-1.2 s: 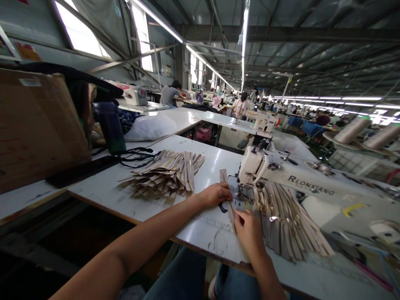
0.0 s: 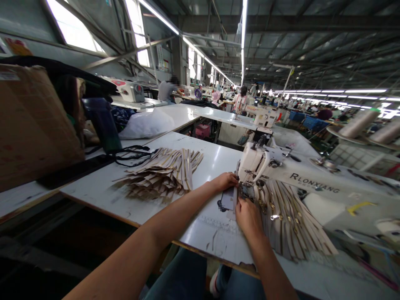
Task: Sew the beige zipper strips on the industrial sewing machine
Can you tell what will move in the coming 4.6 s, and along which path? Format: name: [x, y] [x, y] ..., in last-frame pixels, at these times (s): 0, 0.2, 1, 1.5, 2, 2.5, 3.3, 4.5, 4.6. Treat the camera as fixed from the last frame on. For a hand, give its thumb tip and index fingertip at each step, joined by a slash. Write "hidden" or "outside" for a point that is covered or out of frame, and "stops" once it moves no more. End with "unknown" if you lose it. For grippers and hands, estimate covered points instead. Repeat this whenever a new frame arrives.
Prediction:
beige zipper strip: [236, 192] [236, 194] [236, 193] [238, 202] [238, 204] [238, 204] [237, 201] [215, 202] [213, 200]
left hand: [237, 186]/[238, 189] [237, 186]/[238, 189] [237, 194]/[238, 187] [235, 202]/[241, 204] [235, 204]/[242, 205] [237, 203]/[241, 202] [235, 201]/[240, 192] [215, 224]/[211, 228] [220, 221]/[215, 224]
right hand: [240, 203]/[237, 201] [241, 204]/[237, 202] [241, 205]/[237, 202] [240, 210]/[239, 210] [241, 211]/[239, 214] [240, 207]/[238, 205] [240, 208]/[237, 200] stops

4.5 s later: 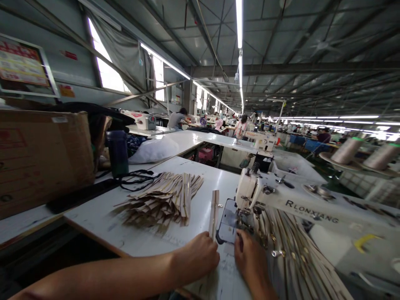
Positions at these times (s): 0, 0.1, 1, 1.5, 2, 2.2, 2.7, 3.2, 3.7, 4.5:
beige zipper strip: [212, 232] [210, 229] [236, 281] [238, 283] [238, 283] [238, 282] [238, 283] [238, 279] [238, 279] [239, 267]
left hand: [212, 259]/[207, 264] [217, 255]/[211, 259] [234, 230]/[236, 229] [235, 230]/[240, 231] [237, 229]/[240, 231] [236, 228]/[239, 231] [237, 226]/[240, 229] [237, 229]/[240, 229] stops
right hand: [240, 238]/[235, 231] [240, 238]/[235, 231] [239, 235]/[235, 234] [242, 234]/[239, 233] [241, 235]/[238, 231] [241, 234]/[238, 232] [240, 232]/[238, 231] [241, 232]/[238, 229] [242, 240]/[239, 233] [242, 252]/[238, 245]

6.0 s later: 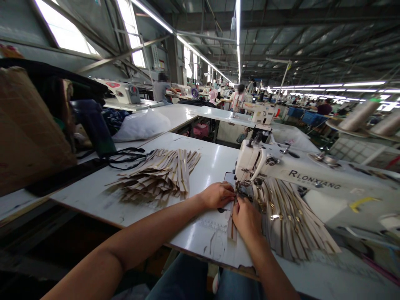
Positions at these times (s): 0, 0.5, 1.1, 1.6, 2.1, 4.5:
beige zipper strip: [233, 208] [226, 207] [188, 173] [184, 170] stops
beige zipper strip: hidden hidden hidden hidden [280, 223] [211, 216]
left hand: [234, 199]/[237, 200] [224, 203]/[227, 198] [189, 159]/[192, 160] [176, 160]/[174, 162] [232, 212]/[232, 213] [213, 190]/[210, 192]
right hand: [238, 203]/[237, 196] [234, 205]/[229, 198] [237, 205]/[233, 197] [237, 203]/[233, 197] [282, 222]/[286, 220] [227, 249]/[217, 242]

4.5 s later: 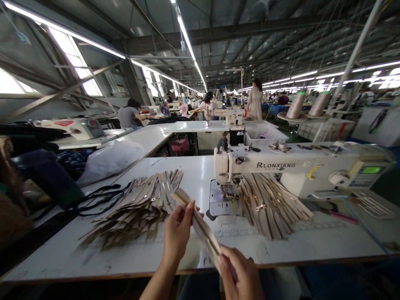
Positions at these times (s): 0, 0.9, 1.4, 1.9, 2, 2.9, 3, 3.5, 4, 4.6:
beige zipper strip: [201, 227] [219, 204] [220, 204] [223, 198] [223, 198] [223, 199] [222, 199] [223, 199] [226, 204] [226, 208]
left hand: [197, 202]/[196, 205] [220, 204]/[225, 204] [220, 203]/[224, 204] [223, 192]/[223, 196] [223, 192]/[223, 196] [223, 191]/[223, 195] [223, 191]/[223, 195] [222, 191]/[223, 195] [222, 208]/[227, 202] [223, 208]/[227, 208]
right hand: [222, 251]/[213, 249] [231, 212]/[226, 211] [231, 215]/[225, 214] [229, 207]/[226, 208] [229, 207]/[226, 208] [227, 206]/[225, 205] [227, 206]/[225, 204] [228, 205]/[226, 204] [228, 208]/[227, 207] [229, 212]/[227, 215]

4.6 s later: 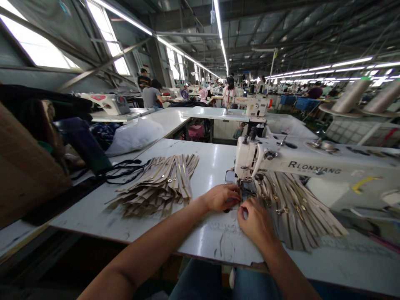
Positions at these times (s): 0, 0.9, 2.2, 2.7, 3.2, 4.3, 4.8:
beige zipper strip: [241, 203] [239, 197] [226, 181] [221, 190] [245, 212] [246, 235] [245, 237]
left hand: [238, 203]/[242, 203] [236, 198]/[241, 193] [226, 190]/[232, 180] [221, 210]/[218, 213] [244, 183]/[237, 171] [237, 197]/[243, 197] [239, 197]/[242, 197]
right hand: [243, 207]/[241, 210] [242, 202]/[240, 193] [239, 203]/[234, 201] [242, 202]/[236, 200] [246, 199]/[239, 193] [244, 200]/[241, 198] [244, 201]/[241, 197]

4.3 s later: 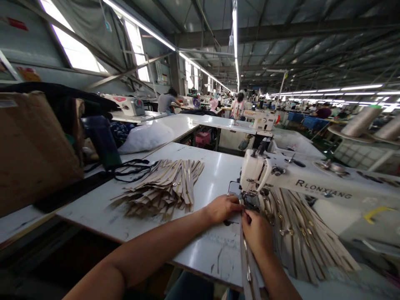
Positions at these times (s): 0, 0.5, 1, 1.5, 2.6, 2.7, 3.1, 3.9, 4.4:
beige zipper strip: [246, 254] [245, 256] [245, 255] [246, 257] [246, 258] [246, 257] [246, 254] [242, 230] [240, 221]
right hand: [246, 214]/[243, 212] [246, 216]/[243, 211] [247, 216]/[242, 211] [246, 214]/[243, 210] [249, 230]/[246, 218] [250, 233]/[247, 222] [249, 234]/[242, 226] [246, 214]/[242, 213] [245, 214]/[243, 206]

